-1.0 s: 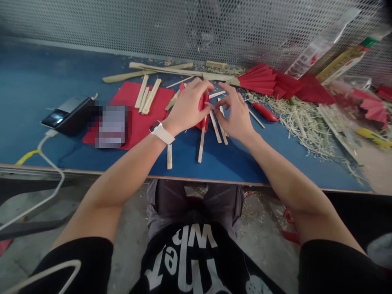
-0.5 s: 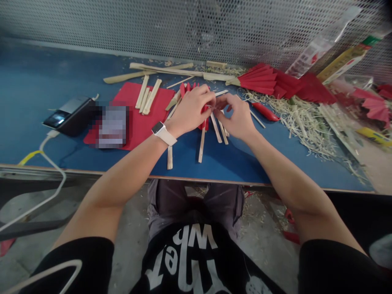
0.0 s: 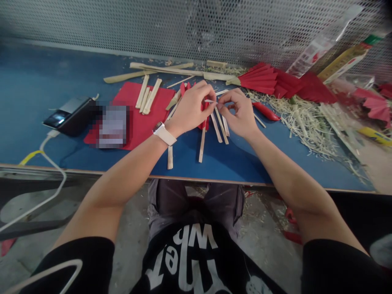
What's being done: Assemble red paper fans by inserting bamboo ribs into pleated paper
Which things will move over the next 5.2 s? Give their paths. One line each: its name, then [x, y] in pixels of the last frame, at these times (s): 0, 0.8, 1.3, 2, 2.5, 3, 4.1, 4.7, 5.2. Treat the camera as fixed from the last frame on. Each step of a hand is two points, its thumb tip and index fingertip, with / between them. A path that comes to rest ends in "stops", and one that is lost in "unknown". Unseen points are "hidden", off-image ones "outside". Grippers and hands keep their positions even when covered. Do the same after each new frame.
flat bamboo rib: [202, 142] [202, 142] [202, 142] [202, 142] [223, 137] [240, 140] stops
left hand: [214, 103]/[213, 104] [216, 107]/[219, 106] [215, 106]/[218, 107] [204, 95]/[217, 78] [215, 108]/[214, 76] [197, 114]/[209, 80] [195, 114]/[209, 90] [193, 115]/[209, 91] [201, 113]/[209, 90]
right hand: [212, 105]/[216, 108] [214, 111]/[217, 110] [214, 104]/[217, 108] [199, 125]/[213, 101] [206, 122]/[218, 98] [215, 110]/[212, 111] [199, 119]/[204, 118] [197, 123]/[203, 118] [198, 114]/[208, 115]

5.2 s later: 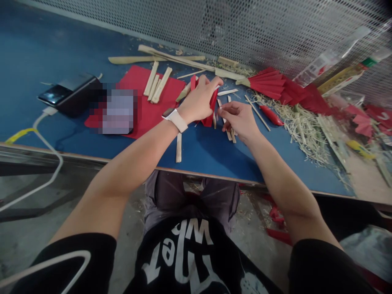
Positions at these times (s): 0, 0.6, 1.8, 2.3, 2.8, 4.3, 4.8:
pleated red paper: [208, 114] [208, 116] [207, 103] [206, 104] [206, 104] [205, 99] [205, 98]
second pleated red paper: [194, 82] [194, 83] [182, 46] [162, 76] [170, 91] [170, 76] [170, 76]
white tape strip: hidden hidden outside [155, 9] [181, 53] hidden hidden
left hand: [211, 109]/[222, 87] [205, 110]/[220, 87] outside [176, 34]/outside [168, 68]/[185, 50] [218, 114]/[232, 90] [216, 114]/[229, 88]
right hand: [209, 109]/[217, 112] [205, 113]/[213, 115] [215, 114]/[227, 90] [219, 108]/[225, 93] [220, 104]/[222, 108] [214, 121]/[217, 112] [215, 126]/[214, 121]

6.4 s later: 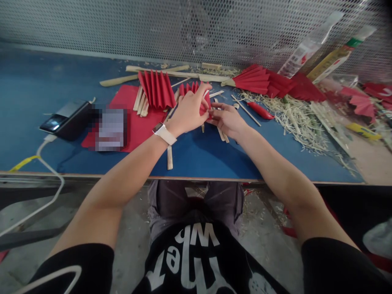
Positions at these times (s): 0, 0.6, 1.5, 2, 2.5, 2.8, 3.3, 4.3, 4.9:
red paper fan with bamboo ribs: [252, 80] [252, 80] [267, 46] [277, 23] [278, 26] [277, 31] [272, 39] [241, 51] [232, 80]
left hand: [203, 113]/[213, 91] [205, 116]/[213, 97] [200, 113]/[209, 97] stops

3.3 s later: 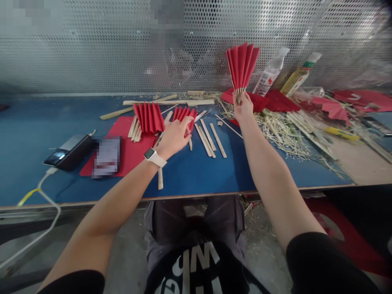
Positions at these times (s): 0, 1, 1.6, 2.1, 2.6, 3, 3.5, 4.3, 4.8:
red paper fan with bamboo ribs: [242, 69] [217, 81] [214, 103] [218, 101] [221, 99] [228, 94] [213, 102] stops
white tape strip: hidden hidden hidden hidden hidden hidden [197, 118] [197, 121] [206, 115]
left hand: [187, 134]/[193, 122] [187, 134]/[193, 120] [188, 134]/[194, 121] [188, 134]/[193, 121] [188, 133]/[193, 121] [188, 133]/[193, 119] [191, 132]/[193, 115] [193, 136]/[201, 118] [193, 134]/[197, 112]
right hand: [240, 90]/[241, 91] [227, 91]/[230, 93] [233, 87]/[234, 94] unknown

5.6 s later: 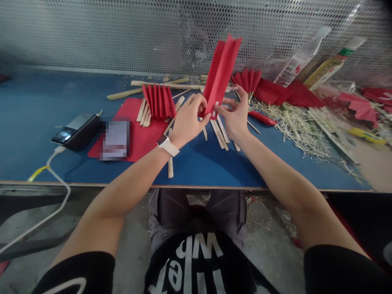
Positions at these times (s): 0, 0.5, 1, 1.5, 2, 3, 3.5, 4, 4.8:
pleated red paper: [220, 75] [239, 66] [238, 79] [234, 87] [217, 84] [211, 93] [207, 92] [210, 103] [199, 119]
white tape strip: [216, 109] [220, 102] [215, 105] [212, 106] hidden hidden hidden [226, 113] [218, 125]
white tape strip: [233, 89] [241, 86] [239, 84] [237, 82] [235, 79] [229, 86] [229, 86] [232, 82] [213, 105]
left hand: [209, 113]/[205, 110] [217, 113]/[205, 124] [212, 105]/[209, 109] [203, 107]/[198, 113] [206, 112]/[209, 111] [202, 113]/[206, 113] [204, 114]/[204, 115] [197, 90]/[197, 101] [196, 116]/[184, 91]
right hand: [208, 101]/[221, 86] [211, 98]/[230, 81] [212, 102]/[229, 85] [218, 100]/[233, 86] [207, 106]/[232, 74] [205, 111]/[225, 82] [206, 110]/[226, 82] [218, 101]/[227, 78] [207, 129]/[210, 103]

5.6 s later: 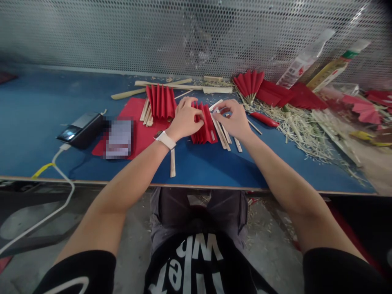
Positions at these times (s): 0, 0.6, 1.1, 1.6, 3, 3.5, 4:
pleated red paper: [203, 123] [204, 126] [204, 126] [203, 128] [209, 107] [207, 101] [203, 102]
white tape strip: [213, 136] [213, 136] hidden hidden [218, 101] [221, 91] [214, 88]
white tape strip: [216, 111] [206, 126] [208, 124] [207, 130] [206, 101] [214, 100] [216, 101]
left hand: [197, 121]/[202, 121] [201, 121]/[202, 120] [204, 124]/[205, 122] [205, 129]/[202, 128] [211, 102]/[205, 102] [209, 99]/[208, 99] unknown
right hand: [211, 116]/[213, 111] [208, 127]/[203, 124] [205, 128]/[205, 109] [207, 147]/[203, 121] [207, 110]/[217, 95] [205, 103]/[223, 80] [214, 95]/[215, 97]

